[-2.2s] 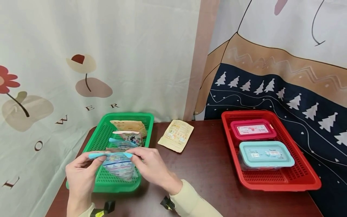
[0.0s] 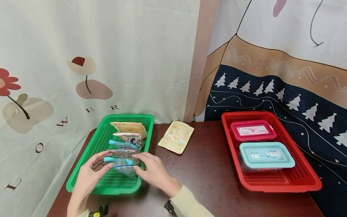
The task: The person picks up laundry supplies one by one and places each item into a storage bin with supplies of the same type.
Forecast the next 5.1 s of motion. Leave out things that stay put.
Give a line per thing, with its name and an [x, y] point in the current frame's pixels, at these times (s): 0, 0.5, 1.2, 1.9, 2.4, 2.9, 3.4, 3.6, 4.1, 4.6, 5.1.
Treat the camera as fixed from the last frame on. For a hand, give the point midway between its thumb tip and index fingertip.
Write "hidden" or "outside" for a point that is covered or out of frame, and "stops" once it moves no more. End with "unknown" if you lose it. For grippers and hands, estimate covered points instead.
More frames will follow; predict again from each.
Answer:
yellow laundry pouch: [176, 137] [176, 137] [176, 137] [176, 137] [176, 137] [176, 137] [176, 137] [176, 136] [178, 137] [181, 140] [182, 144]
left hand: [106, 156] [98, 152] [130, 154] [171, 158] [173, 153] [165, 150] [162, 152] [162, 152] [163, 151] [164, 151] [169, 151]
right hand: [127, 161] [143, 158] [175, 150] [184, 148] [184, 148] [174, 152] [172, 151] [175, 153] [180, 151] [184, 149] [188, 148]

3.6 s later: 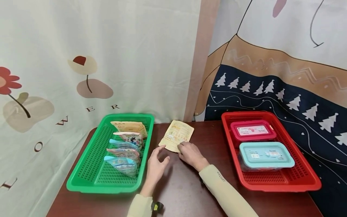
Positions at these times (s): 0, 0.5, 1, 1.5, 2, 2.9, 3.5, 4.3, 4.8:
yellow laundry pouch: [176, 136] [178, 136] [181, 140] [182, 143] [187, 146] [189, 147] [187, 153] [174, 154] [159, 155]
left hand: [162, 152] [163, 151] [164, 150] [170, 151] [174, 150] [174, 149] [172, 149] [157, 147] [138, 147]
right hand: [175, 152] [180, 150] [184, 148] [188, 147] [192, 146] [193, 147] [192, 150] [182, 151] [166, 155]

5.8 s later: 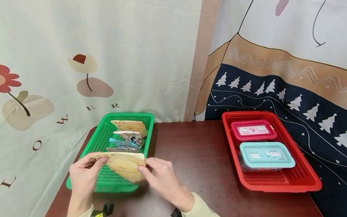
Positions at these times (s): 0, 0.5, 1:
yellow laundry pouch: [125, 165] [111, 165] hidden
left hand: [101, 155] [86, 158] unknown
right hand: [134, 169] [118, 170] unknown

